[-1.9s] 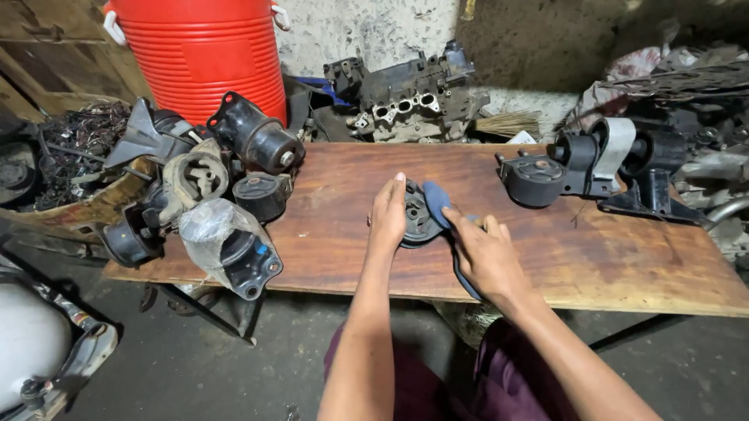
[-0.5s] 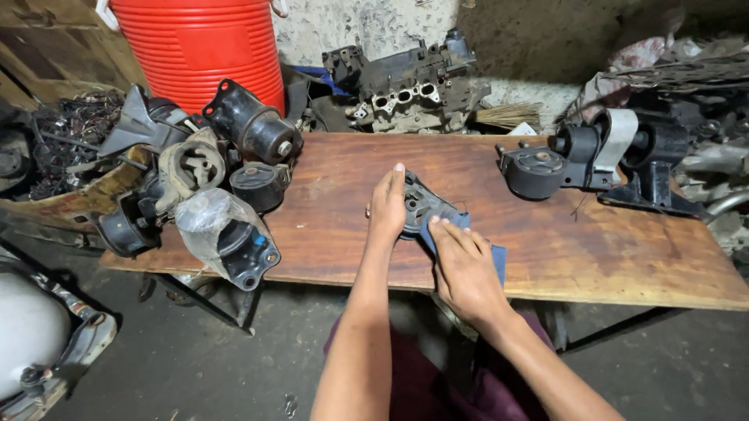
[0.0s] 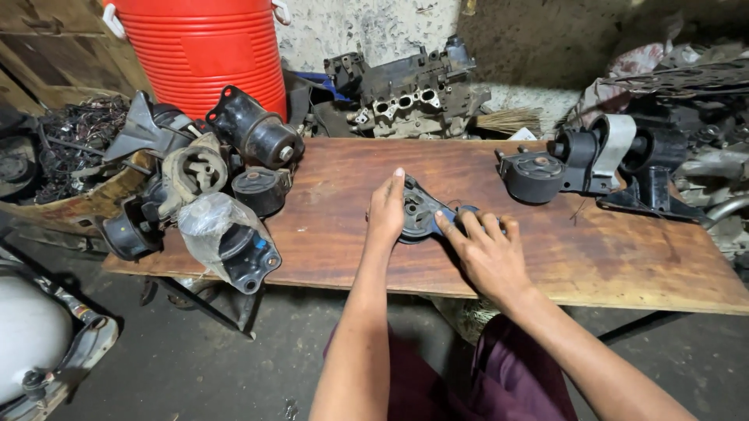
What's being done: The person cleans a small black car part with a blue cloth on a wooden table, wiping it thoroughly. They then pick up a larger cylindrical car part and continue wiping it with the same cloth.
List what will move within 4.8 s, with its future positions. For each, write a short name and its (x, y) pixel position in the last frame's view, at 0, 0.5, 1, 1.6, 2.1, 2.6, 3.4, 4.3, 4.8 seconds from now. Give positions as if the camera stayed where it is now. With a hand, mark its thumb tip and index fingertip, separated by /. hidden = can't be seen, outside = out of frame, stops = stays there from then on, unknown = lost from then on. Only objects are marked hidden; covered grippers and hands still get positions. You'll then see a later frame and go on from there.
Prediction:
blue cloth: (461, 222) (467, 223) (461, 217) (472, 217) (520, 243) stops
right hand: (462, 240)/(441, 217) (446, 249)/(439, 222) (457, 241)/(441, 214) (482, 238)/(464, 217) (444, 216)/(433, 205) (441, 212)/(447, 200) (421, 202)/(424, 188) (447, 221)/(434, 207) (442, 221)/(429, 202)

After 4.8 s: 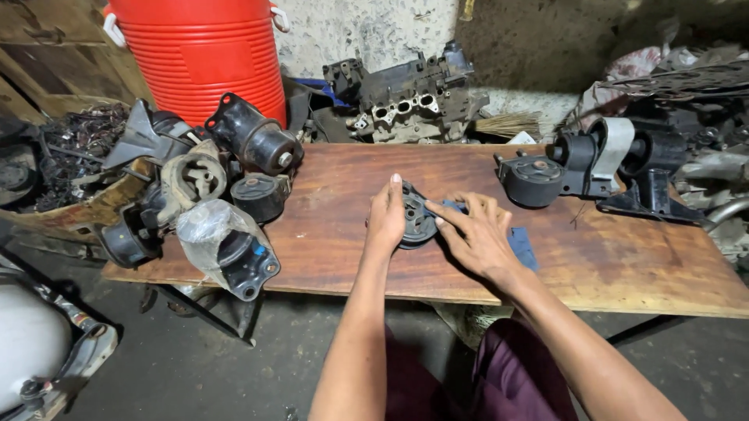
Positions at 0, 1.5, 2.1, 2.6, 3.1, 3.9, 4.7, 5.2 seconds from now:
blue cloth: (520, 246) (524, 247) (495, 270) (524, 243) (522, 256) (519, 259) (516, 259) (515, 218)
right hand: (441, 226)/(428, 207) (433, 228)/(428, 225) (431, 223)/(432, 227) (431, 231)/(430, 221) (428, 226)/(425, 217) (431, 233)/(421, 231) (418, 239)/(423, 217) (417, 245)/(429, 222)

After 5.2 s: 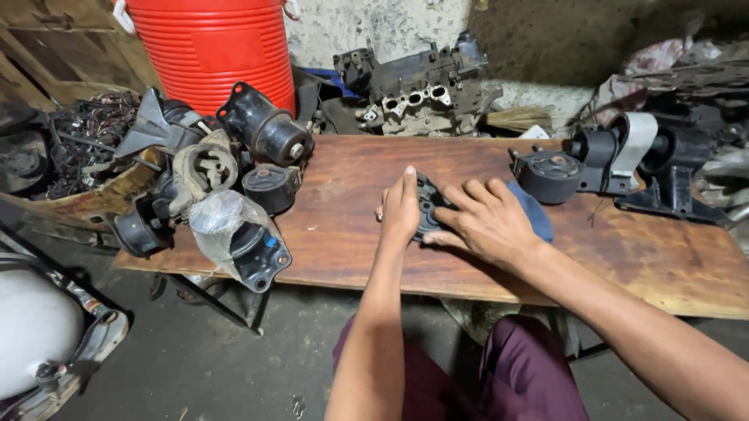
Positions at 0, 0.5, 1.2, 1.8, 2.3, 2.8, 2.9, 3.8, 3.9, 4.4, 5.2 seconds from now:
small black engine mount: (426, 208) (429, 210) (433, 217) (438, 220) (441, 209) (436, 214) (435, 213) (439, 213) (438, 213) (437, 216) (429, 209)
blue cloth: (531, 214) (530, 245) (533, 248) (538, 251) (526, 252) (528, 257) (526, 257) (525, 265) (524, 265) (539, 259) (525, 266)
left hand: (407, 168)/(413, 167) (409, 169)/(419, 171) (415, 174)/(415, 172) (416, 184)/(437, 189) (423, 184)/(441, 172) (419, 184)/(438, 186) (419, 185)/(436, 187) (416, 182)/(433, 186) (415, 182)/(432, 186) (414, 181)/(430, 190) (413, 182)/(427, 191)
right hand: (430, 240)/(443, 216) (436, 225)/(433, 218) (473, 193)/(461, 203) (473, 201)/(471, 202) (433, 232)/(426, 219) (434, 234)/(427, 224) (432, 233)/(426, 221) (431, 242)/(420, 221) (433, 242)/(419, 222) (445, 244)/(431, 231) (427, 217)/(421, 206)

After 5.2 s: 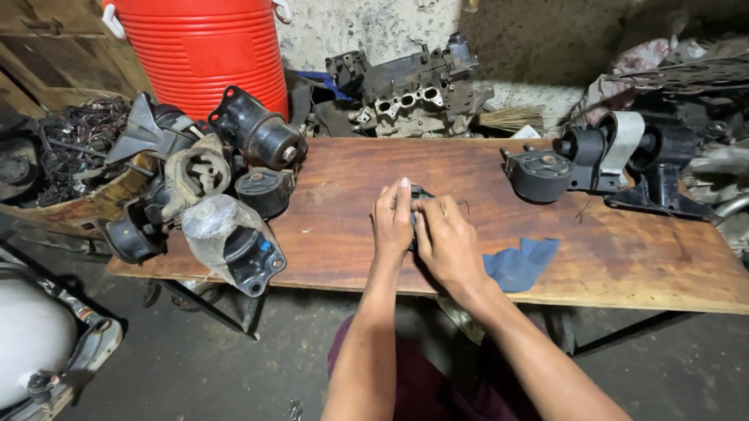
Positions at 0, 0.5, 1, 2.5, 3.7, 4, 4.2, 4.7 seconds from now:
small black engine mount: (421, 210) (429, 216) (431, 219) (429, 217) (430, 211) (430, 209) (428, 213) (438, 219)
blue cloth: (517, 265) (524, 270) (532, 260) (533, 265) (522, 273) (518, 271) (520, 271) (538, 262)
left hand: (405, 184)/(419, 192) (403, 183)/(420, 191) (412, 185)/(416, 196) (405, 183)/(410, 204) (402, 184)/(409, 201) (402, 184)/(411, 198) (401, 184)/(410, 200) (417, 186)/(415, 209)
right hand: (420, 218)/(413, 207) (423, 244)/(414, 231) (441, 248)/(427, 236) (425, 248)/(428, 232) (415, 251)/(414, 216) (418, 241)/(411, 212) (429, 248)/(414, 228) (464, 227)/(453, 226)

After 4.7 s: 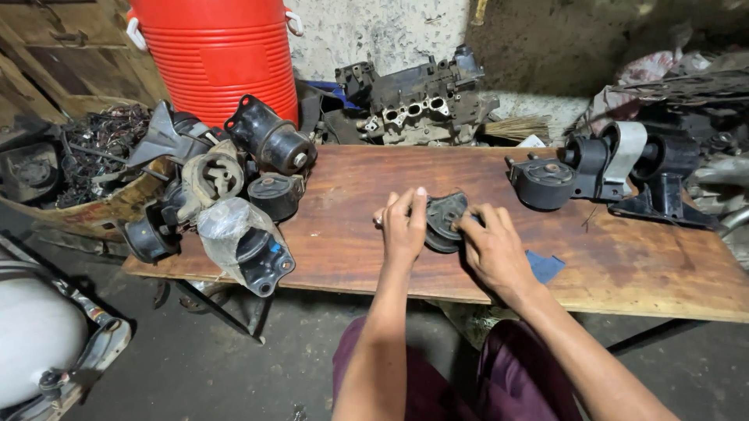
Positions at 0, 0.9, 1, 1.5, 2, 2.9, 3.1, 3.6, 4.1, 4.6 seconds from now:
small black engine mount: (444, 222) (433, 222) (435, 221) (455, 210) (438, 218) (447, 202) (447, 202) (452, 200) (443, 200) (440, 200)
blue cloth: (542, 267) (526, 268) (532, 267) (494, 271) (491, 276) (462, 236) (522, 279) (527, 279) (525, 277) (515, 280)
left hand: (423, 190)/(422, 213) (400, 182)/(403, 204) (402, 175)/(398, 199) (447, 158)/(433, 179) (404, 172)/(435, 193) (422, 167)/(444, 172) (425, 169)/(434, 173) (441, 160)/(450, 168) (419, 166)/(447, 164) (416, 176)/(445, 172)
right hand: (469, 231)/(458, 230) (452, 240)/(464, 197) (454, 232)/(464, 201) (476, 210)/(478, 204) (458, 232)/(461, 227) (459, 225)/(469, 210) (435, 230)/(432, 216) (442, 229)/(440, 214) (438, 237)/(426, 221) (427, 222)/(424, 212)

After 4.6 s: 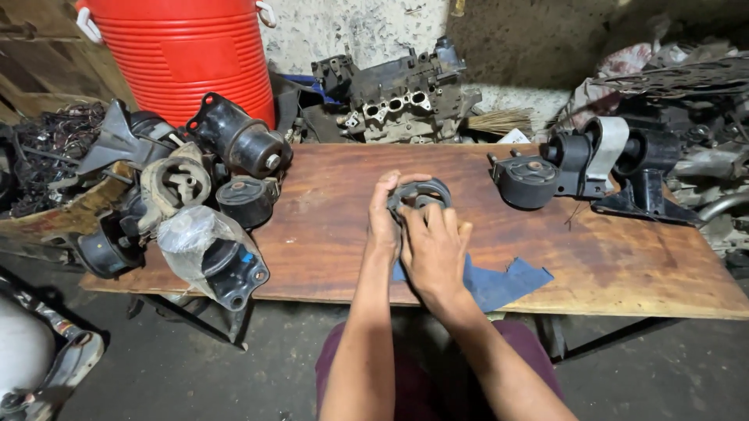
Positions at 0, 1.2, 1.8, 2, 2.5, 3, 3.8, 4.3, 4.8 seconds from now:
small black engine mount: (419, 201) (430, 205) (434, 203) (431, 204) (418, 208) (422, 204) stops
blue cloth: (496, 284) (496, 285) (498, 284) (496, 282) (505, 282) (500, 283) (511, 281) (442, 256) (434, 266)
left hand: (393, 177)/(423, 171) (424, 167)/(435, 165) (418, 169)/(441, 170) (415, 168)/(438, 168) (392, 182)/(403, 170) (393, 179)/(405, 172) (412, 159)/(420, 166) (421, 160)/(424, 166) (426, 163)/(425, 166)
right hand: (405, 225)/(402, 215) (413, 233)/(409, 214) (416, 226)/(412, 208) (414, 233)/(407, 209) (428, 259)/(416, 248) (419, 218)/(416, 186) (428, 215)/(420, 197) (431, 200)/(426, 184) (431, 210)/(428, 200)

